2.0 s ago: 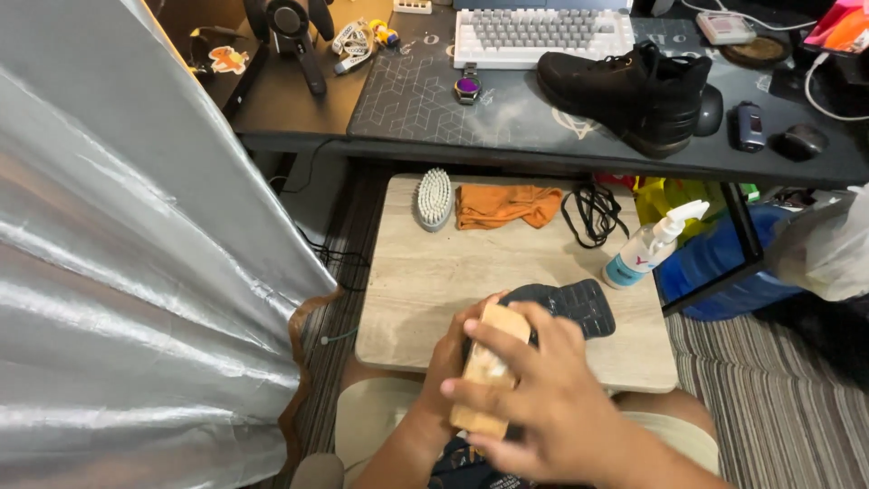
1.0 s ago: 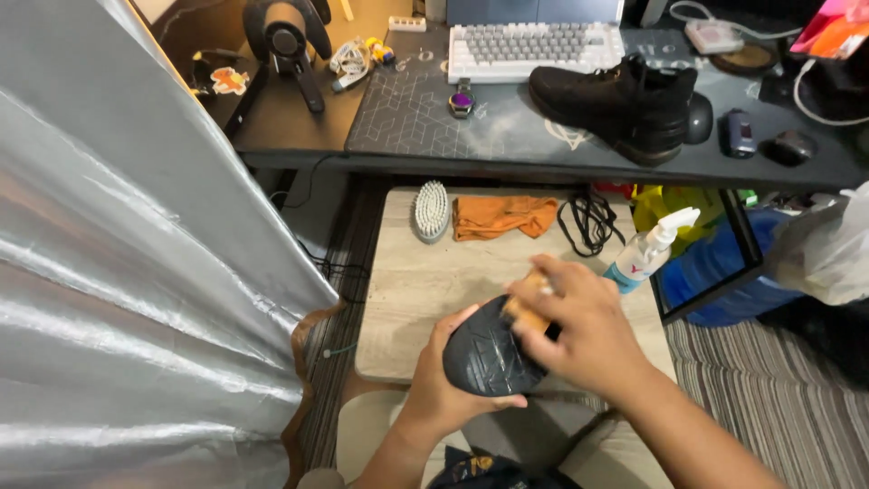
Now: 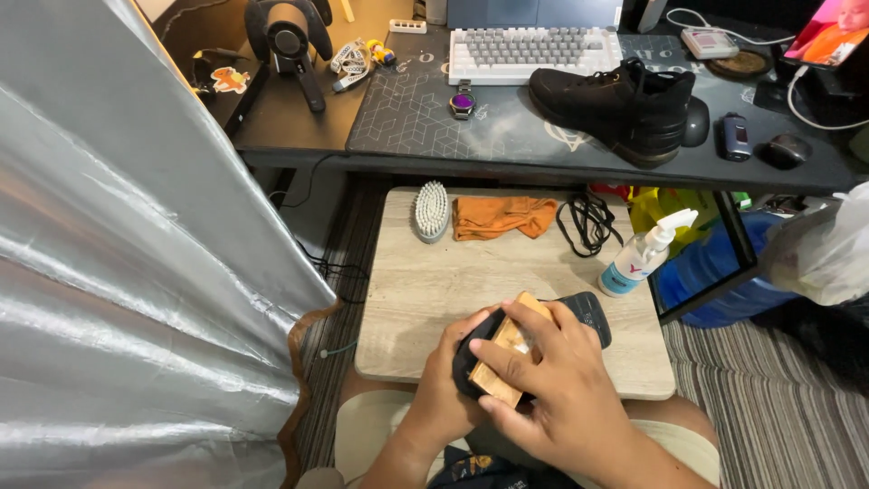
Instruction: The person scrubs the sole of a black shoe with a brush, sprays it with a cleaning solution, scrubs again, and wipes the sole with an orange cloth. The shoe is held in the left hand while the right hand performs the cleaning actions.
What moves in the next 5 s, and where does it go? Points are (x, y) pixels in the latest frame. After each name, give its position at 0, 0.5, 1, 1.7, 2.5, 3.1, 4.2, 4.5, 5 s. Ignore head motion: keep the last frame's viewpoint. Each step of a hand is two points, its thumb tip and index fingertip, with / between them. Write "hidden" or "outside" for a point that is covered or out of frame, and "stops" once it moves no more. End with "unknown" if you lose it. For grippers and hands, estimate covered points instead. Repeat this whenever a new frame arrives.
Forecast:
black shoe: (523, 340) (522, 341) (522, 329) (510, 348) (523, 343) (524, 347) (521, 356) (513, 346) (512, 353)
wooden scrub brush: (511, 349) (519, 340) (508, 362) (549, 304) (490, 324) (493, 308) (488, 323) (553, 352) (542, 339)
left hand: (516, 389)/(485, 316) (517, 399)/(483, 313) (510, 378)/(482, 312) (523, 411)/(478, 316) (519, 399)/(483, 324) (528, 399)/(496, 334) (523, 405)/(498, 323) (512, 414)/(477, 312) (518, 417)/(489, 314)
right hand: (486, 397)/(476, 352) (497, 388)/(485, 332) (490, 418)/(471, 367) (539, 322)/(532, 281) (479, 349)/(487, 281) (483, 328)/(492, 267) (480, 343)/(482, 282) (551, 372)/(552, 319) (537, 363)/(539, 306)

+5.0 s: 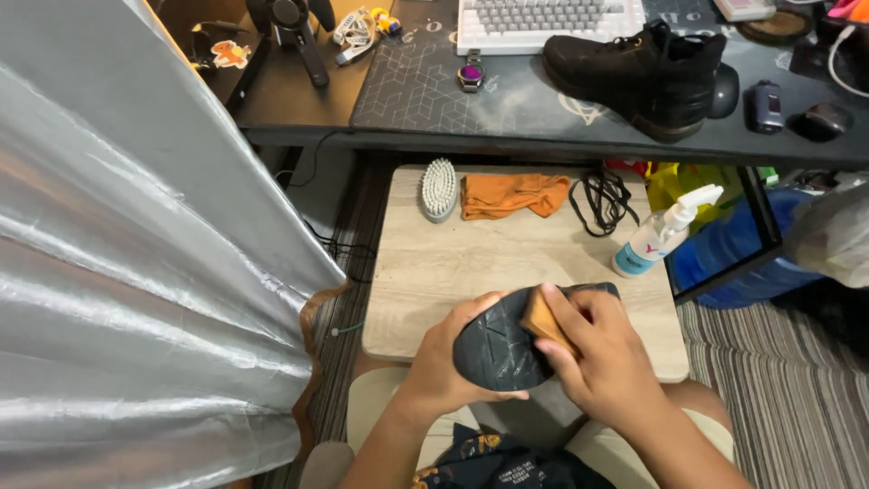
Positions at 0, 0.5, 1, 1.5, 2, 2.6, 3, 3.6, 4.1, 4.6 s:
black shoe: (519, 336) (526, 321) (525, 321) (521, 315) (513, 314) (512, 308) (506, 306) stops
wooden scrub brush: (550, 321) (573, 336) (554, 348) (535, 361) (535, 324) (558, 301) (542, 310) (555, 291) (556, 309) (548, 309)
left hand: (523, 400)/(496, 296) (521, 383)/(487, 284) (523, 386)/(489, 284) (505, 364)/(475, 275) (513, 376)/(479, 280) (504, 365)/(471, 278) (497, 363)/(464, 277) (489, 359)/(456, 272) stops
right hand: (545, 345)/(548, 288) (573, 358)/(576, 302) (555, 373)/(547, 322) (498, 417)/(491, 383) (515, 357)/(505, 332) (542, 321)/(538, 291) (520, 339)/(507, 321) (540, 315)/(541, 281) (542, 330)/(542, 300) (527, 338)/(525, 310)

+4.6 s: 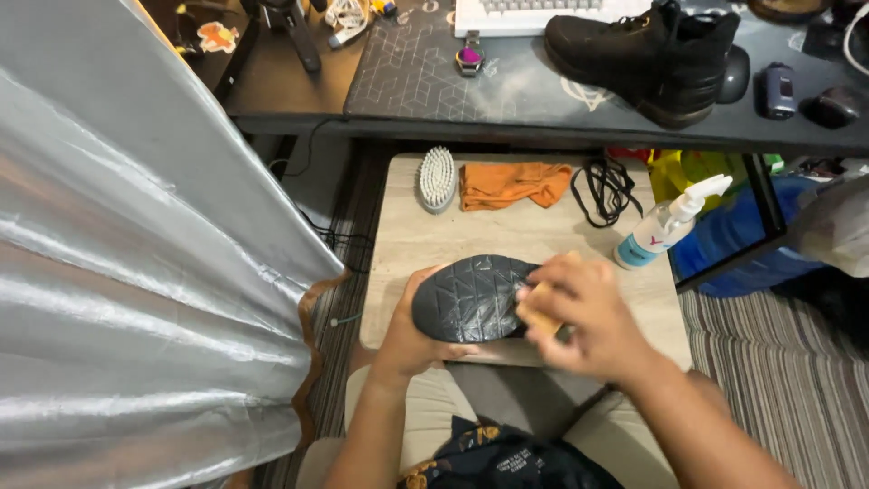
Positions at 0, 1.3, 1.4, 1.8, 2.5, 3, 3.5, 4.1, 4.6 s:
black shoe: (500, 299) (485, 307) (485, 301) (481, 285) (489, 278) (497, 319) (491, 316) stops
wooden scrub brush: (547, 303) (589, 316) (585, 319) (567, 337) (541, 323) (521, 299) (514, 328) (523, 306) (536, 303)
left hand: (482, 358)/(451, 269) (456, 368)/(420, 274) (440, 351)/(390, 261) (449, 277)/(406, 244) (469, 282)/(472, 239) (478, 283)/(497, 255) (481, 279)/(495, 250) (496, 275)/(493, 259) (474, 276)/(491, 252)
right hand: (526, 332)/(523, 304) (571, 331)/(574, 294) (564, 331)/(569, 296) (549, 349)/(548, 313) (526, 367)/(506, 326) (509, 327)/(491, 297) (504, 352)/(481, 323) (510, 336)/(494, 305) (523, 323)/(511, 288)

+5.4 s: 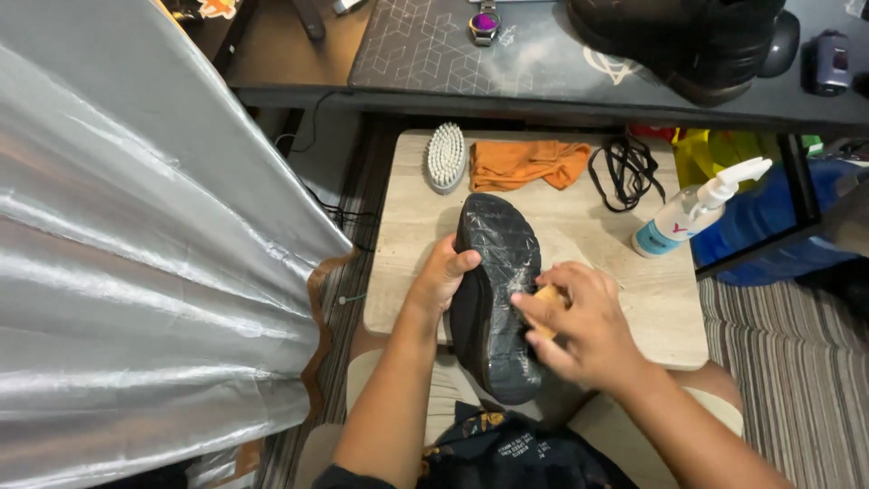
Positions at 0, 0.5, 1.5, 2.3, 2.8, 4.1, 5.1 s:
black shoe: (497, 297) (497, 291) (494, 283) (478, 294) (452, 293) (432, 325) (433, 315)
wooden scrub brush: (546, 310) (520, 384) (588, 262) (621, 281) (620, 269) (440, 228) (440, 228)
orange cloth: (528, 164) (528, 164) (528, 164) (528, 164) (528, 164) (528, 164) (566, 283)
left hand: (491, 256)/(494, 238) (479, 253)/(491, 232) (463, 237)/(479, 224) (443, 240)/(476, 222) (386, 239)/(428, 212) (340, 275)/(398, 241) (353, 274)/(406, 245)
right hand: (528, 338)/(515, 302) (502, 422)/(480, 389) (595, 243)/(599, 266) (624, 302)/(661, 260) (629, 291)/(666, 272) (452, 247)/(475, 228) (569, 323)/(548, 295)

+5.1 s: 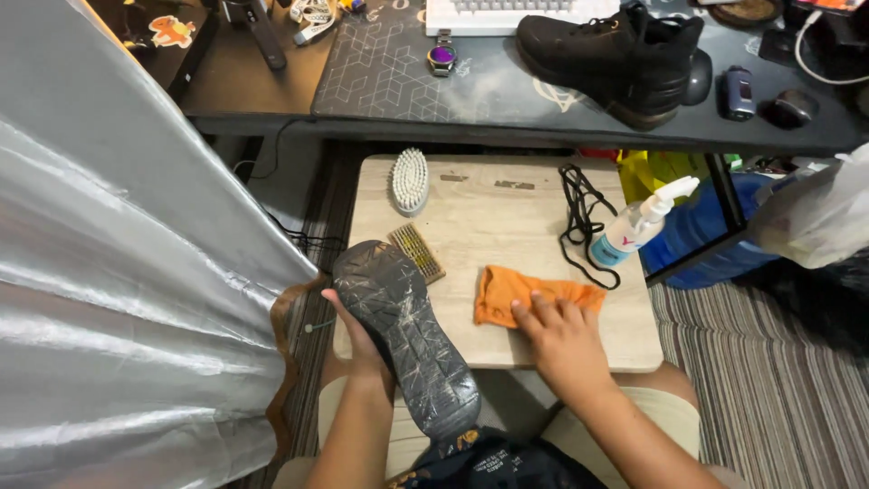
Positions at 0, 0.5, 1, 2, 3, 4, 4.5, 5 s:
black shoe: (406, 337) (407, 337) (407, 338) (426, 333) (448, 352) (437, 338) (441, 319) (454, 311)
orange cloth: (532, 296) (579, 294) (539, 251) (515, 319) (393, 283) (430, 350) (569, 385) (561, 321)
left hand: (323, 300)/(375, 269) (328, 295)/(379, 263) (326, 300)/(383, 265) (343, 291)/(411, 259) (379, 270)/(409, 275) (375, 278)/(421, 267) (350, 291)/(383, 260) (418, 372)/(391, 278)
right hand: (538, 335)/(516, 309) (589, 326)/(588, 305) (519, 270)/(533, 248) (538, 345)/(533, 343) (411, 293)/(388, 282) (460, 362)/(437, 346) (586, 356)/(577, 338) (590, 298)/(580, 278)

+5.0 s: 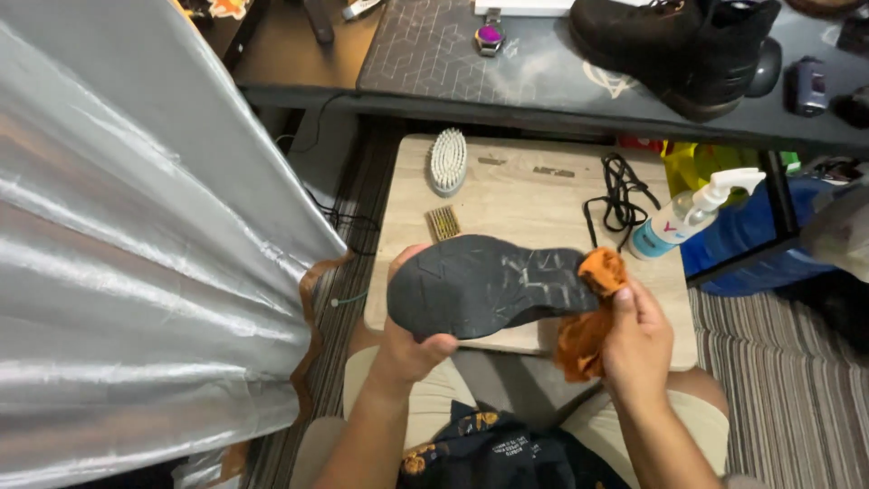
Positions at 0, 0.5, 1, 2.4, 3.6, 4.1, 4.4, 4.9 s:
black shoe: (489, 285) (502, 303) (517, 314) (504, 314) (526, 289) (514, 310) (518, 302) (518, 311)
orange cloth: (592, 310) (590, 263) (583, 265) (549, 244) (514, 318) (596, 271) (505, 284) (592, 281)
left hand: (450, 339)/(428, 249) (475, 386)/(425, 268) (495, 386)/(452, 293) (490, 381)/(442, 295) (481, 378)/(444, 294) (490, 378)/(446, 295) (497, 371)/(447, 293) (492, 379)/(450, 296)
right hand: (625, 288)/(616, 268) (608, 283)/(607, 261) (602, 282)/(592, 266) (561, 258)/(544, 244) (494, 350)/(467, 339) (605, 241)/(601, 223) (532, 312)/(497, 310) (606, 254)/(597, 233)

